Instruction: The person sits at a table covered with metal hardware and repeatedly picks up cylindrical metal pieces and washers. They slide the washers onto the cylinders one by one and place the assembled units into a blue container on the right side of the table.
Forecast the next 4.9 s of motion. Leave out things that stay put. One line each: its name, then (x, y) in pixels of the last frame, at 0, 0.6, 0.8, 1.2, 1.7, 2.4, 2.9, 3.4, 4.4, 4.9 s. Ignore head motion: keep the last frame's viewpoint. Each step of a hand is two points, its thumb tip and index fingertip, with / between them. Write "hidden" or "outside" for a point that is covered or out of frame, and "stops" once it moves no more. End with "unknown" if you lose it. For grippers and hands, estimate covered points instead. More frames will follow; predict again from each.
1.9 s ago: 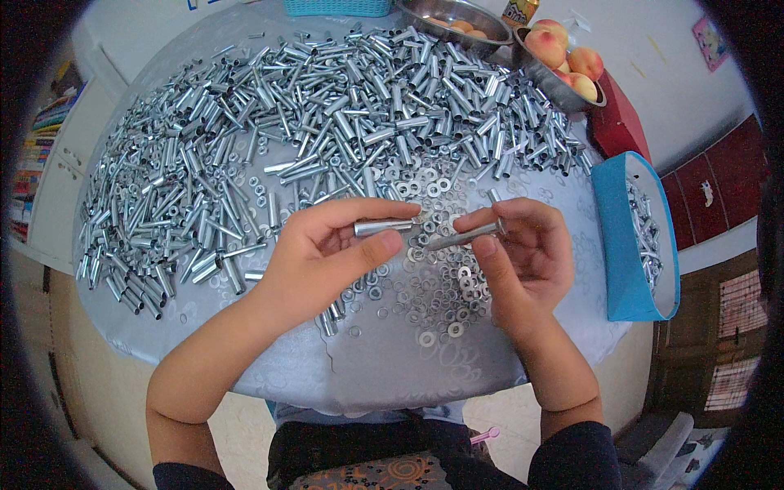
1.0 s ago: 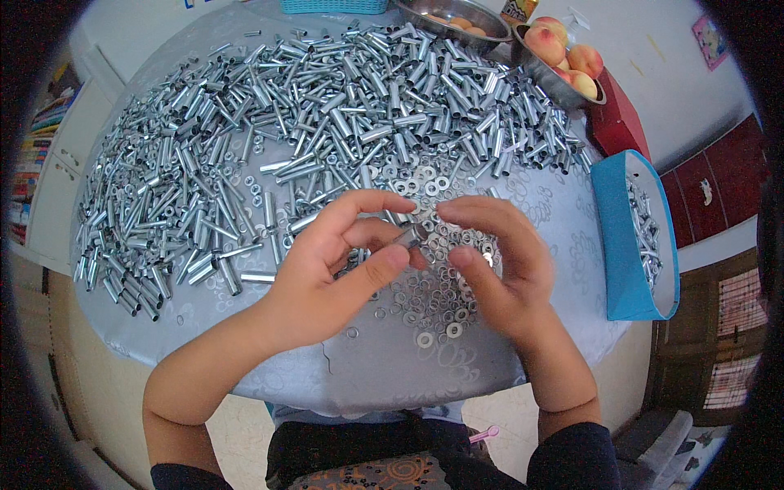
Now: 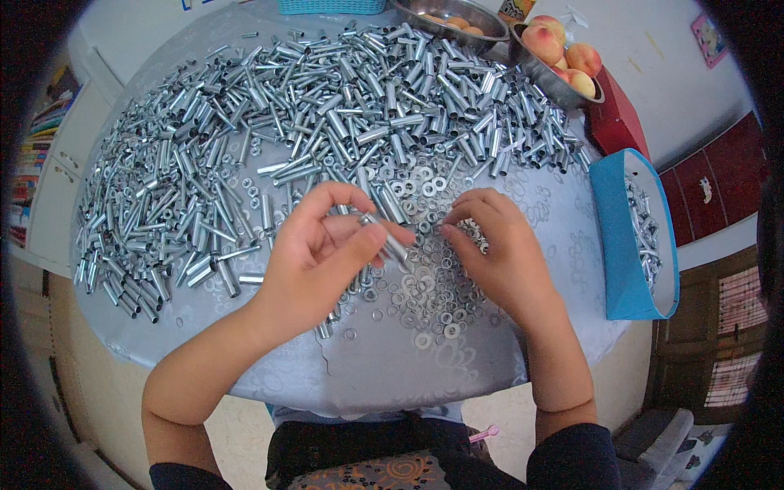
silver metal sleeve: (390, 243) (392, 233) (393, 232) (401, 233) (416, 249) (396, 219) (403, 229) (408, 233) (379, 255) (380, 242)
silver expansion bolt: (387, 243) (388, 232) (392, 232) (400, 233) (420, 249) (401, 219) (408, 229) (412, 233) (385, 253) (386, 240)
flat metal washer: hidden (419, 243) (422, 243) (428, 241) (439, 248) (421, 221) (425, 229) (431, 233) (400, 248) (395, 238)
small spring washer: hidden hidden hidden hidden hidden hidden (443, 229) (442, 232) (403, 246) (398, 236)
left hand: (378, 231)/(375, 211) (371, 219)/(364, 210) (368, 218)/(366, 212) (371, 219)/(375, 220) (386, 237)/(378, 250) (364, 210)/(366, 224) (373, 220)/(369, 230) (379, 226)/(370, 239) (363, 214)/(362, 281) (368, 217)/(364, 275)
right hand: (453, 236)/(461, 224) (435, 258)/(442, 238) (435, 257)/(443, 237) (436, 258)/(444, 240) (440, 263)/(452, 234) (430, 266)/(428, 249) (449, 237)/(455, 218) (449, 238)/(452, 222) (428, 253)/(425, 234) (432, 265)/(428, 244)

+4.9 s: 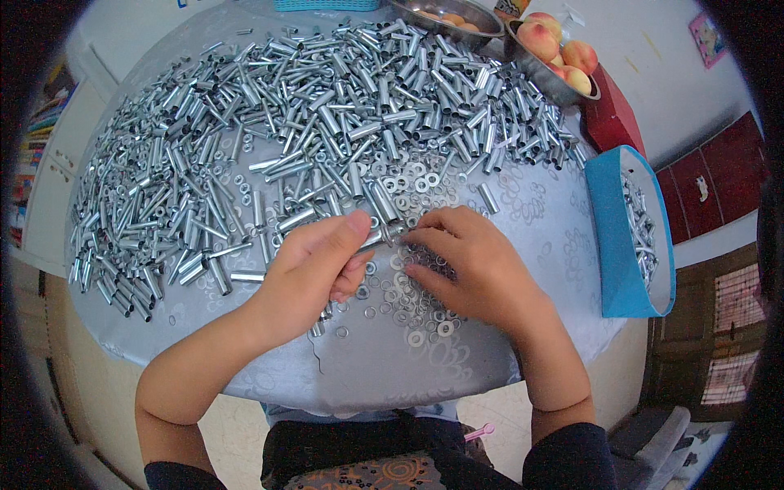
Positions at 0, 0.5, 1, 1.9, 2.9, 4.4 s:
silver metal sleeve: (371, 239) (377, 244) (389, 261) (396, 269) hidden (372, 276)
silver expansion bolt: (377, 236) (382, 243) (394, 259) (400, 269) hidden hidden
flat metal washer: (386, 234) (392, 240) (401, 258) (409, 268) (414, 290) (407, 269)
small spring washer: (390, 233) (395, 239) (404, 258) (412, 268) (418, 291) hidden
silver hex nut: hidden (409, 240) (415, 258) (420, 268) (424, 290) (420, 268)
left hand: (358, 213)/(355, 272) (365, 220)/(360, 276) (377, 248)/(385, 269) (385, 267)/(390, 270) (402, 289)/(388, 300) (397, 281)/(387, 277)
right hand: (424, 262)/(421, 240) (420, 253)/(420, 230) (421, 271)/(417, 241) (412, 292)/(411, 254) (419, 318)/(422, 283) (418, 287)/(422, 271)

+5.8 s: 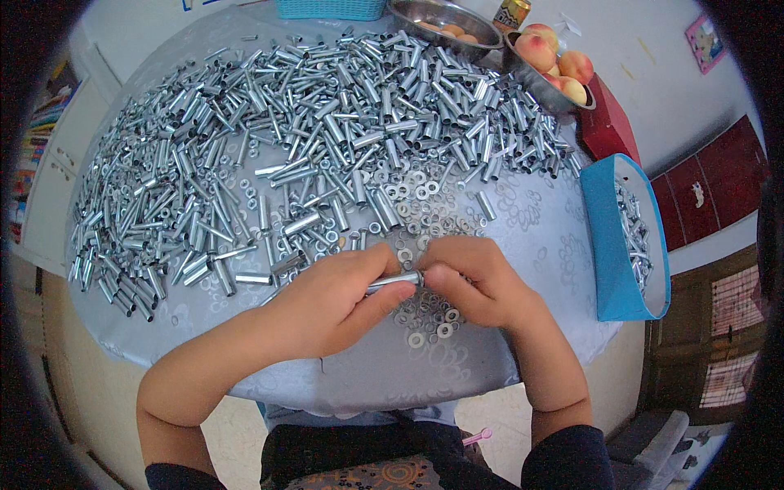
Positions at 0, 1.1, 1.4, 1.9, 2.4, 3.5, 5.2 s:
silver metal sleeve: (391, 283) (390, 275) (388, 274) (428, 216) hidden hidden hidden
silver expansion bolt: (394, 282) (392, 274) (391, 273) (431, 217) hidden hidden hidden
left hand: (402, 294)/(385, 284) (393, 292)/(378, 270) (393, 291)/(379, 270) (385, 274)/(370, 250) (377, 264)/(369, 242) outside/(598, 482) (325, 299)/(340, 281)
right hand: (422, 290)/(415, 271) (411, 269)/(416, 289) (413, 262)/(418, 275) (473, 208)/(454, 234) (611, 167)/(591, 162) (544, 171)/(529, 164) (480, 305)/(468, 258)

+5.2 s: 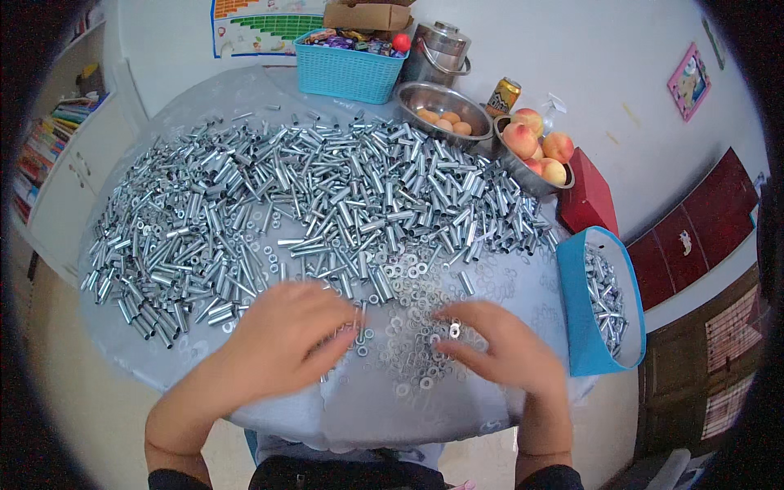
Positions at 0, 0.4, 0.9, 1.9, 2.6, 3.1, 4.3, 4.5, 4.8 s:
silver metal sleeve: hidden hidden hidden (369, 328) (368, 344) (366, 355) (381, 345) stops
silver expansion bolt: hidden hidden hidden (397, 328) (382, 344) (371, 355) (386, 343) stops
left hand: (336, 352)/(348, 339) (330, 283)/(342, 249) (343, 289)/(353, 274) (373, 347)/(386, 313) (393, 377)/(408, 348) (402, 365)/(396, 359) (377, 322)/(373, 366) (380, 322)/(380, 364) (378, 322)/(369, 369)
right hand: (456, 364)/(448, 328) (394, 324)/(385, 299) (409, 325)/(403, 310) (397, 343)/(397, 321) (389, 378)/(368, 357) (448, 312)/(437, 285) (401, 350)/(392, 313) (400, 351)/(395, 305) (398, 353)/(403, 298)

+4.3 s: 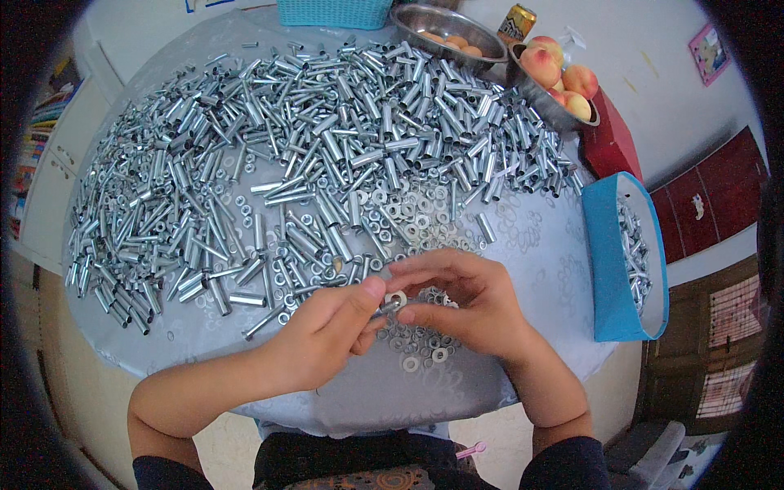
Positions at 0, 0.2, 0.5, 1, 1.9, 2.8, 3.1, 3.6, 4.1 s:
silver metal sleeve: (381, 311) (381, 311) (381, 312) (373, 324) (365, 327) (371, 320) (372, 319) (361, 309) hidden
silver expansion bolt: (387, 309) (386, 308) (385, 309) (384, 315) (380, 326) (384, 318) (384, 316) (367, 308) hidden
flat metal washer: (397, 299) (397, 303) (395, 303) (390, 312) (382, 326) (386, 318) (387, 316) hidden hidden
left hand: (374, 282)/(372, 337) (377, 281)/(381, 335) (376, 281)/(367, 341) (384, 288)/(369, 342) (377, 271)/(372, 347) (379, 271)/(358, 336) (377, 268)/(361, 335) (362, 253)/(356, 325) (373, 282)/(353, 332)
right hand: (407, 317)/(394, 269) (405, 319)/(397, 258) (403, 322)/(408, 249) (404, 339)/(392, 303) (427, 324)/(424, 270) (422, 311)/(425, 294) (418, 322)/(417, 305) (406, 343)/(385, 308) (435, 269)/(431, 246)

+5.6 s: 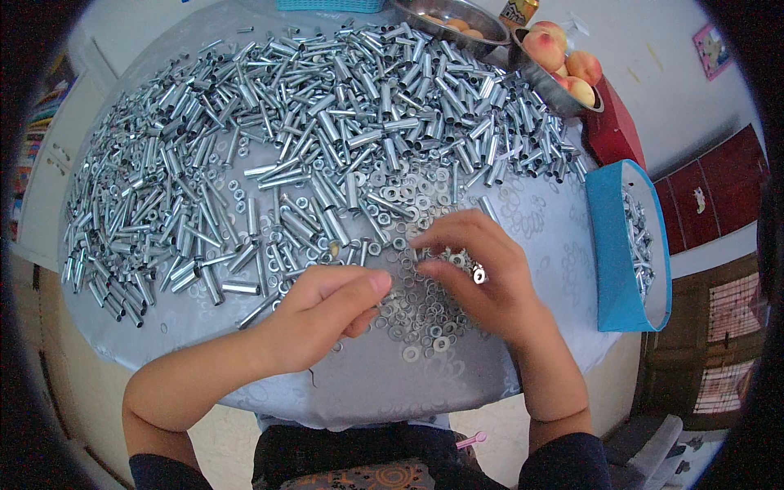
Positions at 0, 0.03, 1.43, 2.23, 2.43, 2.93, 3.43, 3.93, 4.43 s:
silver hex nut: (419, 255) (419, 266) (399, 299) stops
left hand: (382, 274)/(359, 323) (382, 272)/(359, 323) (381, 273)/(367, 326) (387, 277)/(371, 326) (392, 281)/(375, 329) (393, 284)/(371, 331) stops
right hand: (424, 273)/(423, 244) (422, 282)/(419, 251) (409, 310)/(400, 282) (398, 319)/(412, 294) (400, 324)/(412, 300) (402, 337)/(403, 293) (408, 331)/(408, 290) stops

